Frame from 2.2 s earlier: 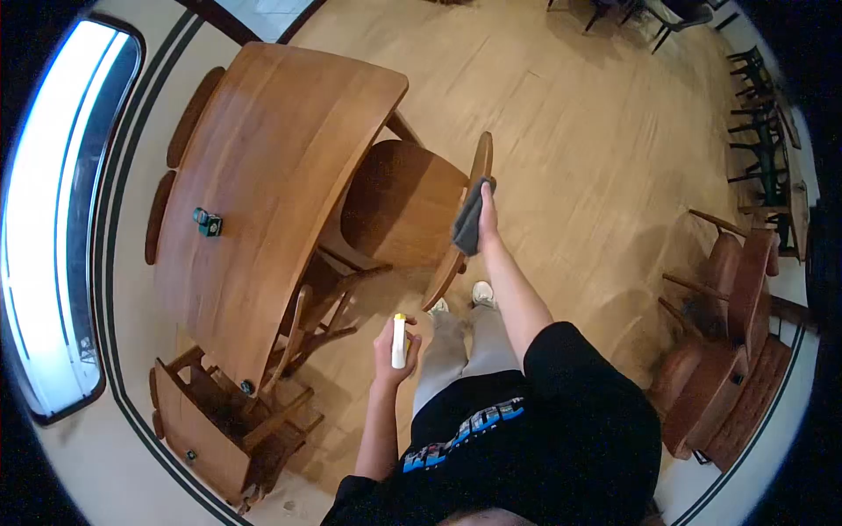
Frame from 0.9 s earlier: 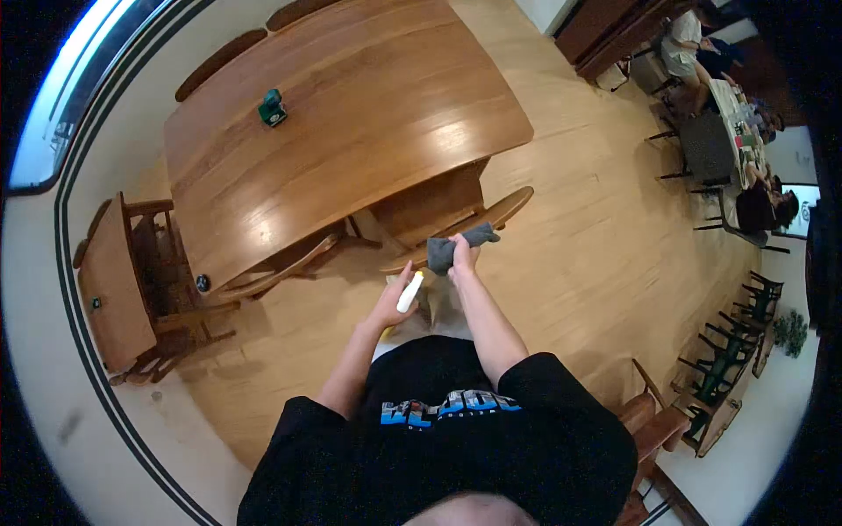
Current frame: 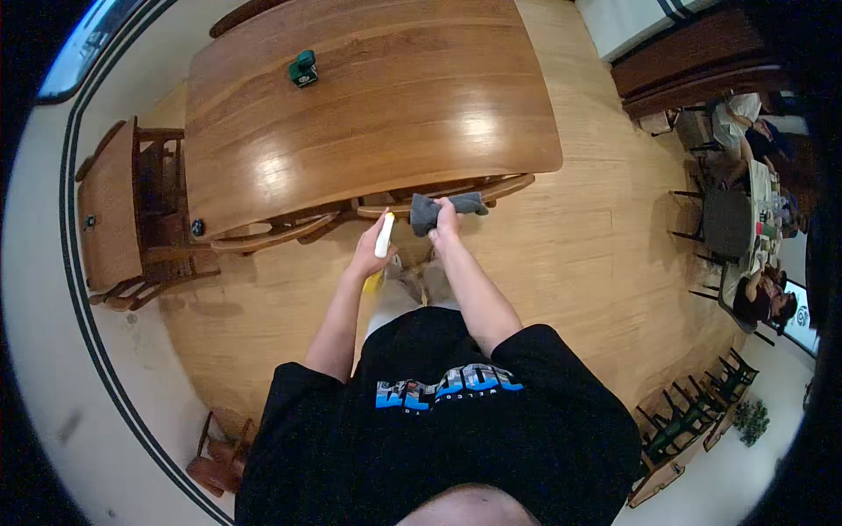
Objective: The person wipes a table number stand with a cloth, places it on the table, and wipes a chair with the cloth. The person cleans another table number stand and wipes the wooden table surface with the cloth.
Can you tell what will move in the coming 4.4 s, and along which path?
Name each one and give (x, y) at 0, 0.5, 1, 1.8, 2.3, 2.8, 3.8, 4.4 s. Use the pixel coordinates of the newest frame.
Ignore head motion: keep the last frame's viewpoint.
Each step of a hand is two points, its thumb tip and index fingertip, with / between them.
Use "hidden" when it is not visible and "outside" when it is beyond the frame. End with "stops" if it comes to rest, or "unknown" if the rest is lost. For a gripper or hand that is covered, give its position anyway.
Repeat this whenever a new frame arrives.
yellow spray bottle with white trigger: (380, 250) (380, 244) (378, 237) (312, 306) (253, 289) (247, 268) (228, 329) (179, 355)
gray cleaning cloth: (441, 210) (441, 209) (440, 204) (376, 229) (287, 237) (289, 233) (196, 276) (144, 310)
wooden chair with curved backrest: (447, 203) (446, 202) (444, 196) (464, 189) stops
wooden chair with curved backrest: (276, 235) (276, 235) (276, 235) (276, 235) (271, 244) (271, 237) (248, 236) (248, 236)
left hand: (389, 250)/(387, 211) (388, 244)/(382, 204) (387, 235)/(380, 196) (314, 291)/(296, 269) (255, 276)/(233, 259) (253, 259)/(228, 238) (234, 323)/(215, 304) (183, 351)/(167, 339)
right hand: (442, 200)/(444, 202) (440, 197)/(442, 201) (440, 191)/(441, 196) (385, 230)/(378, 217) (285, 243)/(273, 230) (284, 234)/(279, 226) (193, 248)/(185, 243) (133, 292)/(130, 289)

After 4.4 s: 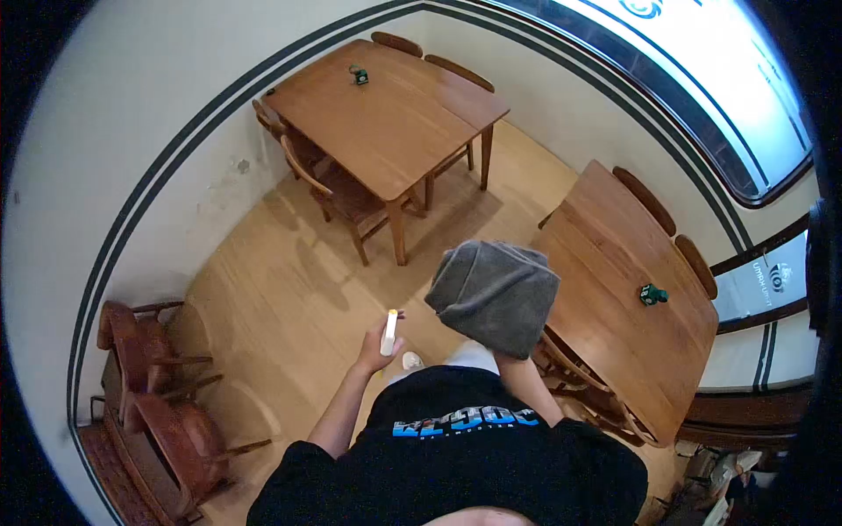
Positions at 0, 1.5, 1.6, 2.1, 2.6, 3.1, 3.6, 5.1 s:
yellow spray bottle with white trigger: (389, 337) (349, 182) (344, 179) (306, 139) (293, 132) (276, 107) (303, 131) (324, 141)
gray cleaning cloth: (493, 296) (390, 156) (391, 164) (388, 158) (382, 133) (338, 128) (347, 139) (415, 158)
left hand: (399, 341)/(403, 312) (361, 178)/(364, 172) (358, 170)/(360, 166) (314, 124)/(313, 120) (297, 115)/(295, 113) (284, 92)/(283, 90) (321, 123)/(326, 119) (335, 143)/(340, 136)
right hand: (522, 279)/(505, 262) (409, 146)/(393, 147) (409, 153)/(394, 155) (399, 148)/(391, 156) (407, 121)/(384, 129) (360, 115)/(343, 126) (371, 133)/(354, 131) (397, 159)/(412, 154)

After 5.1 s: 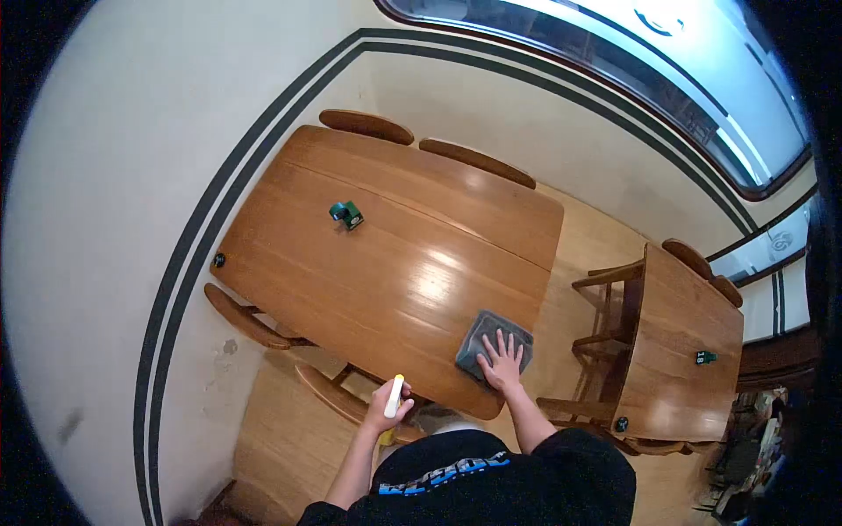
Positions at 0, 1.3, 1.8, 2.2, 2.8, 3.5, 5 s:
yellow spray bottle with white trigger: (392, 405) (390, 398) (333, 407) (291, 402) (315, 416) (269, 352) (258, 337)
gray cleaning cloth: (493, 347) (497, 335) (465, 376) (481, 390) (457, 370) (354, 335) (364, 337)
left hand: (409, 402)/(409, 387) (407, 397)/(402, 382) (347, 402)/(343, 385) (300, 390)/(295, 375) (324, 408)/(318, 392) (282, 356)/(284, 341) (268, 332)/(264, 314)
right hand: (474, 359)/(484, 337) (478, 345)/(489, 322) (446, 378)/(461, 361) (462, 385)/(484, 373) (435, 367)/(454, 355) (337, 348)/(345, 327) (345, 355)/(352, 331)

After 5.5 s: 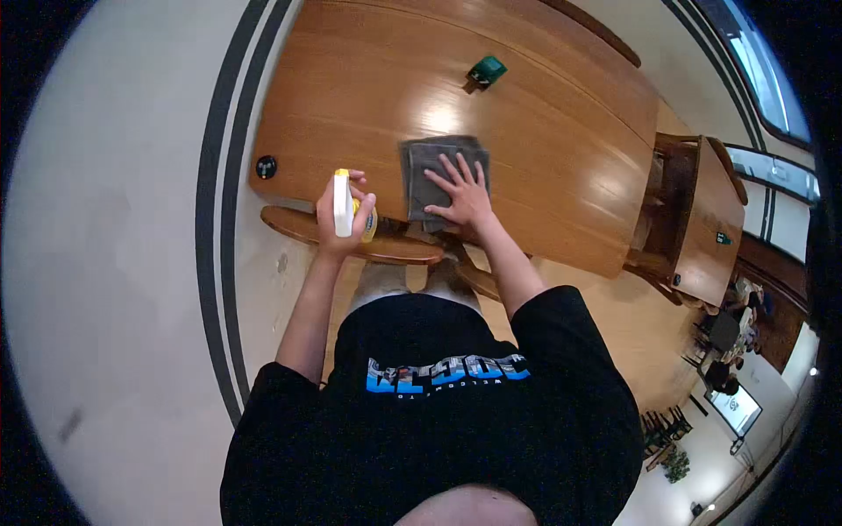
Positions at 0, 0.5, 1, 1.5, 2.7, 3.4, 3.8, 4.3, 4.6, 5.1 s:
yellow spray bottle with white trigger: (353, 210) (285, 202) (271, 210) (276, 225) (420, 220) (526, 260) (486, 251) (487, 240) (440, 222) (333, 183)
gray cleaning cloth: (445, 180) (343, 115) (319, 126) (295, 117) (507, 215) (614, 233) (607, 240) (506, 184) (489, 162) (373, 82)
left hand: (370, 201)/(362, 179) (305, 191)/(297, 188) (288, 199)/(278, 198) (293, 214)/(283, 214) (435, 203)/(430, 185) (531, 254)/(534, 234) (493, 239)/(492, 220) (493, 231)/(490, 214) (448, 210)/(440, 197) (350, 172)/(341, 157)
right hand: (425, 208)/(425, 171) (331, 148)/(322, 113) (299, 152)/(299, 121) (284, 141)/(275, 122) (484, 234)/(495, 208) (601, 226)/(612, 220) (589, 240)/(600, 228) (490, 206)/(492, 179) (466, 191)/(463, 158) (355, 105)/(355, 79)

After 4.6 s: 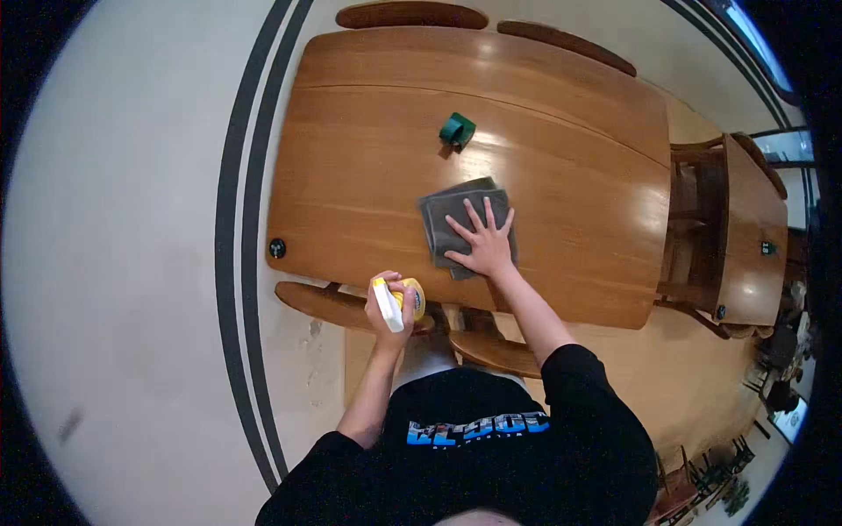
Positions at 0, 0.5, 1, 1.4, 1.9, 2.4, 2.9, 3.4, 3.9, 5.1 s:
yellow spray bottle with white trigger: (400, 301) (314, 268) (322, 229) (297, 219) (288, 242) (290, 246) (284, 225) (288, 252) (312, 236) (462, 258)
gray cleaning cloth: (468, 227) (352, 164) (427, 230) (429, 230) (390, 182) (304, 151) (338, 159) (325, 182) (536, 242) (618, 217)
left hand: (409, 288)/(398, 277) (326, 257)/(317, 244) (335, 205)/(331, 196) (306, 192)/(301, 184) (297, 230)/(288, 222) (298, 233)/(292, 224) (294, 217)/(288, 207) (291, 248)/(287, 236) (321, 233)/(317, 217) (457, 253)/(450, 230)
right hand: (448, 262)/(441, 228) (340, 189)/(337, 164) (414, 247)/(418, 219) (414, 248)/(419, 220) (371, 199)/(376, 170) (291, 172)/(289, 148) (329, 175)/(323, 154) (317, 204)/(311, 182) (508, 235)/(547, 234) (609, 213)/(624, 196)

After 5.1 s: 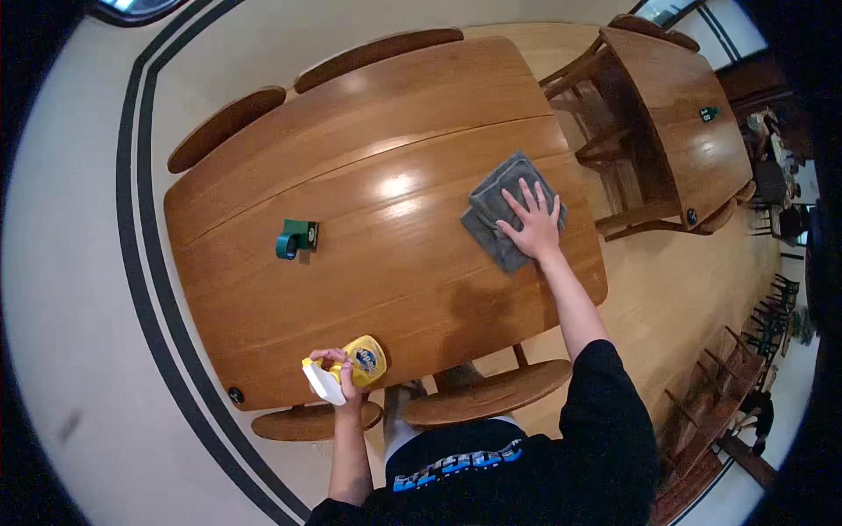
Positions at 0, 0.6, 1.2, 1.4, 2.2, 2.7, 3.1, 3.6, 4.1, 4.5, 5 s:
yellow spray bottle with white trigger: (350, 368) (324, 366) (268, 339) stops
gray cleaning cloth: (513, 210) (376, 171) (422, 261) (438, 291) (439, 288) (467, 395) (372, 471) (396, 503) (425, 522) (473, 470) (476, 441)
green table number 17 stand: (297, 238) (297, 238) (297, 238) (297, 238) (332, 297) (349, 410) (328, 501) (334, 518) (382, 509) (430, 486) (424, 476)
left hand: (344, 365)/(325, 351) (322, 358)/(302, 345) (268, 335)/(250, 329) (313, 362)/(298, 360) (328, 298)/(324, 278) (319, 409)/(352, 386) (307, 501)/(334, 469) (334, 525)/(331, 488) (338, 485)/(363, 453) (399, 502)/(407, 451) (424, 492)/(399, 451)
right hand: (500, 213)/(508, 183) (359, 188)/(363, 153) unknown

